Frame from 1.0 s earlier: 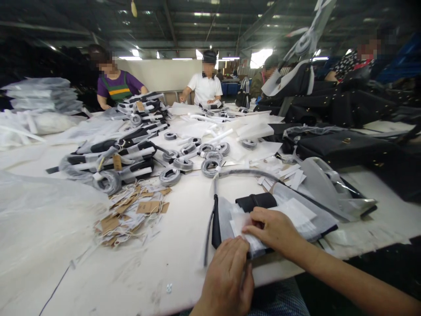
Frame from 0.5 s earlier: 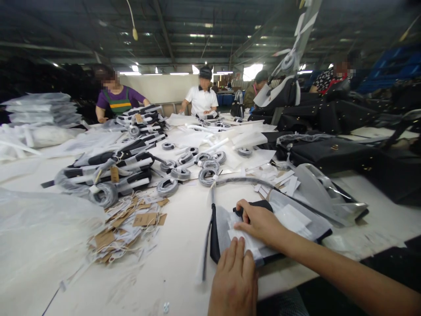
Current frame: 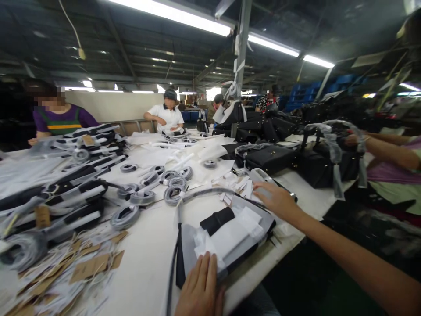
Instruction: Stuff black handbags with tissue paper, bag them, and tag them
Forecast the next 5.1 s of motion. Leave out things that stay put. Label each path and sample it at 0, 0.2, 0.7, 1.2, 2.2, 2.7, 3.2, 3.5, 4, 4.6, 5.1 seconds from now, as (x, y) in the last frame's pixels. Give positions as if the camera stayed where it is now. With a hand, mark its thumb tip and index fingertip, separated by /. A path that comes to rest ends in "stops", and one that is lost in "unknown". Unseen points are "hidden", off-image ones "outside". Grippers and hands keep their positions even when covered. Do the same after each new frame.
long piece of clear tape: hidden hidden (292, 189) (300, 217) (229, 268) (208, 250) (205, 251) (204, 247) (205, 245) (208, 251) (207, 249)
left hand: (215, 283)/(214, 258) (212, 280)/(213, 258) (208, 277)/(215, 258) (209, 278)/(214, 258) (215, 283)/(213, 259) (214, 280)/(211, 259) (213, 276)/(211, 265) (213, 275)/(211, 264) (214, 276)/(214, 262) (210, 284)/(214, 266) (210, 296)/(214, 264)
right hand: (254, 194)/(252, 192) (280, 184)/(282, 189) (294, 177)/(287, 183) (313, 204)/(306, 207) (237, 260)/(240, 262) (207, 236)/(207, 241) (203, 242)/(201, 239) (202, 243)/(201, 233) (196, 239)/(198, 227) (199, 248)/(197, 237) (188, 231)/(201, 234)

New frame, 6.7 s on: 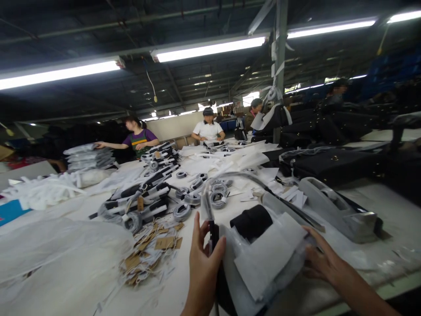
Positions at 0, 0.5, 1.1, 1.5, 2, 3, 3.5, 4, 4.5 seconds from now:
black handbag with protective wrapping: (260, 255) (241, 236) (245, 242) (248, 247) (252, 254) (236, 247) (232, 249) (234, 271) (229, 268)
small cardboard strip: hidden hidden hidden hidden hidden (280, 214) (264, 199) (231, 207) (246, 217)
left hand: (223, 236)/(198, 218) (178, 204)/(206, 203) unknown
right hand: (304, 241)/(303, 222) (278, 174)/(272, 180) (285, 201)/(283, 205) (261, 203)/(253, 205) (237, 171)/(235, 183) (286, 213)/(288, 211) (276, 207)/(273, 215) (228, 208)/(221, 213) (240, 197)/(225, 207)

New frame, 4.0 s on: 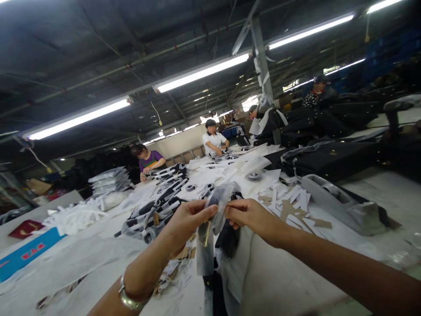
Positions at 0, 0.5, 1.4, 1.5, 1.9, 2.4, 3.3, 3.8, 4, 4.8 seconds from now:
black handbag with protective wrapping: (228, 259) (225, 258) (219, 261) (219, 260) (226, 260) (228, 261) (235, 252) (239, 239) (238, 238) (231, 248)
small cardboard strip: (226, 211) (234, 216) (227, 213) (226, 214) (218, 204) (219, 208) (219, 206) (217, 205) (214, 205) (218, 204)
short piece of clear tape: hidden hidden hidden hidden hidden hidden hidden hidden (364, 199) (302, 217)
left hand: (220, 206)/(223, 210) (222, 209)/(221, 217) (216, 205)/(202, 187) (217, 205)/(203, 187) (220, 207)/(211, 194) (218, 212)/(217, 200) (226, 207)/(223, 203) (223, 206)/(217, 201) (219, 207)/(213, 202) (222, 209)/(218, 206)
right hand: (222, 211)/(219, 216) (227, 201)/(218, 211) (230, 210)/(225, 211) (228, 211)/(224, 213) (222, 200)/(229, 217) (221, 203)/(225, 217) (223, 206)/(223, 218) (351, 188)/(356, 199) (356, 183)/(350, 197) (309, 220)/(308, 227)

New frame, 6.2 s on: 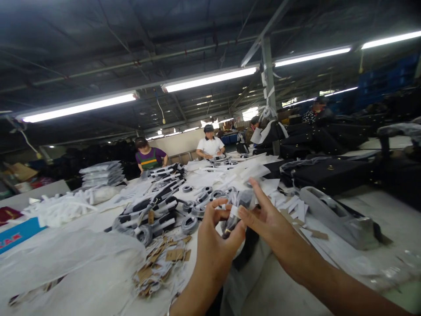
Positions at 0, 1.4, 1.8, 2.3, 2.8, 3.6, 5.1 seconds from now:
hang tags on a string: hidden (181, 245) (194, 226) (213, 225) (221, 220) (220, 226) (220, 215)
left hand: (241, 222)/(225, 203) (177, 229)/(175, 233) (190, 197)/(191, 194) (203, 205)/(202, 201) (218, 214)/(218, 215) (206, 200)/(210, 203) (208, 185)/(213, 197)

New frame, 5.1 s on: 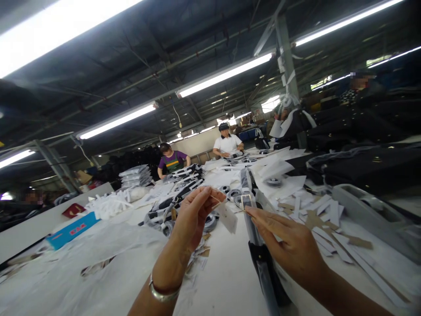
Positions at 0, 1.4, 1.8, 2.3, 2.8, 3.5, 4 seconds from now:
hang tags on a string: (228, 215) (256, 216) (270, 231) (304, 234) (273, 226) (282, 228) (256, 231)
left hand: (213, 187)/(220, 198) (248, 184)/(255, 188) (250, 184)/(255, 186) (235, 202)/(238, 209) (258, 222)/(258, 231) (232, 227)/(237, 227) (251, 232)/(250, 224)
right hand: (260, 223)/(246, 209) (268, 223)/(258, 193) (265, 223)/(256, 207) (280, 219)/(286, 230) (260, 224)/(257, 233) (277, 228)/(277, 232) (255, 230)/(242, 206)

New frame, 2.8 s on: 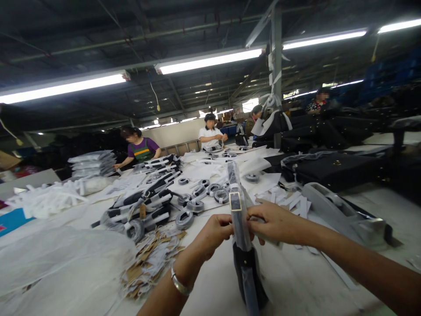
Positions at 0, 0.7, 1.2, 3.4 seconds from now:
hang tags on a string: (263, 228) (276, 232) (247, 237) outside
left hand: (247, 224)/(245, 233) (219, 232)/(223, 231) (244, 240)/(240, 228) outside
right hand: (250, 226)/(246, 237) (271, 232)/(267, 235) (244, 234)/(230, 205) (240, 223)/(235, 231)

